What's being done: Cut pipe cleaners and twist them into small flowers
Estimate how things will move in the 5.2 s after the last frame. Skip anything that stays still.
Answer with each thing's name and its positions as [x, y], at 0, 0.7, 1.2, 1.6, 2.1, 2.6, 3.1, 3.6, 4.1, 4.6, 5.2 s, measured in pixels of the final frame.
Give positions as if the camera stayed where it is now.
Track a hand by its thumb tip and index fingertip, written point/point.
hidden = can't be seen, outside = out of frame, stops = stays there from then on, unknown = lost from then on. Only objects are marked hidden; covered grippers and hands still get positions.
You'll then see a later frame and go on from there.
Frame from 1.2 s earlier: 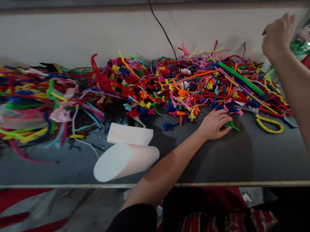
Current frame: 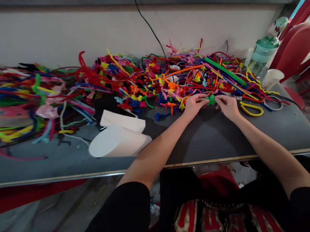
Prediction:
green pipe cleaner flower: [212, 100] [212, 102] [212, 102] [199, 99] [209, 98] [212, 103] [212, 98] stops
left hand: [210, 101]/[208, 97] [211, 102]/[213, 103] [212, 104]/[213, 103] [199, 98]/[197, 100] [208, 97]/[205, 101] [212, 103]/[212, 107] [212, 99]/[210, 100] [210, 100]/[211, 98] [212, 101]/[213, 101] [213, 102]/[212, 97] [212, 102]/[211, 100]
right hand: [215, 99]/[212, 98] [214, 104]/[212, 103] [215, 103]/[213, 103] [216, 100]/[214, 96] [212, 102]/[210, 96] [212, 105]/[211, 109] [215, 100]/[213, 94] [213, 100]/[213, 102] [212, 102]/[213, 105] [214, 99]/[214, 101] [212, 103]/[213, 104]

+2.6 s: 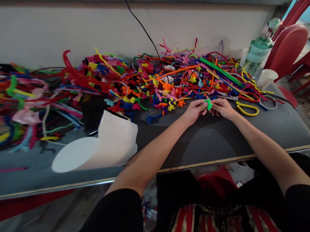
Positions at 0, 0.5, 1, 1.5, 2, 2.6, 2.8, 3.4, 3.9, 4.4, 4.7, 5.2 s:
left hand: [208, 103]/[208, 107] [208, 100]/[206, 100] [207, 100]/[207, 99] [208, 102]/[210, 101] [209, 103]/[209, 98] [209, 102]/[208, 100] [208, 101]/[207, 100] [210, 101]/[208, 102] [208, 102]/[208, 102] [208, 104]/[209, 103] [208, 105]/[209, 104] [207, 102]/[207, 101]
right hand: [208, 106]/[208, 110] [212, 100]/[210, 94] [209, 100]/[210, 102] [209, 103]/[210, 105] [210, 100]/[210, 101] [209, 103]/[209, 105] [209, 102]/[208, 99] [211, 102]/[209, 101] [210, 106]/[209, 103] [213, 106]/[212, 108] [213, 106]/[212, 108] [212, 102]/[211, 101]

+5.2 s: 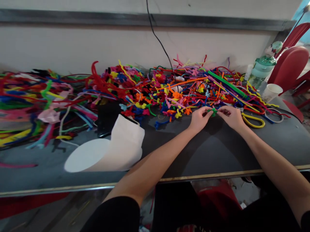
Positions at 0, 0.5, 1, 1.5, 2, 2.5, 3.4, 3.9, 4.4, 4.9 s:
right hand: [218, 112]/[216, 111] [217, 115]/[214, 113] [217, 117]/[216, 118] [219, 117]/[216, 119] [217, 114]/[215, 117] [220, 111]/[218, 110] [215, 117]/[214, 118] [218, 116]/[217, 117] [217, 112]/[214, 109] [218, 113]/[216, 113]

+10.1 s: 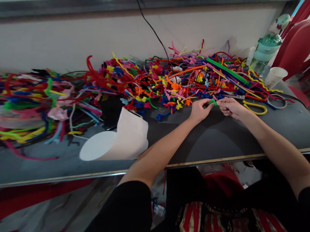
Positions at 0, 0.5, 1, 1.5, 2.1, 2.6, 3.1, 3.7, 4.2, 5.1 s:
right hand: [214, 103]/[218, 106] [214, 103]/[218, 103] [213, 103]/[217, 104] [215, 98]/[217, 101] [213, 100]/[216, 103] [212, 103]/[217, 105] [214, 98]/[215, 100] [214, 101]/[216, 103] [215, 100]/[216, 102] [213, 103]/[214, 104]

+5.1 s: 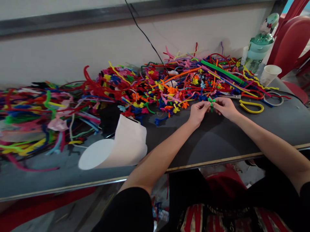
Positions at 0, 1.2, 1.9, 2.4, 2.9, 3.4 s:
right hand: [208, 104]/[211, 105] [214, 103]/[215, 105] [214, 104]/[215, 106] [213, 104]/[214, 106] [212, 103]/[212, 104] [213, 100]/[212, 99]

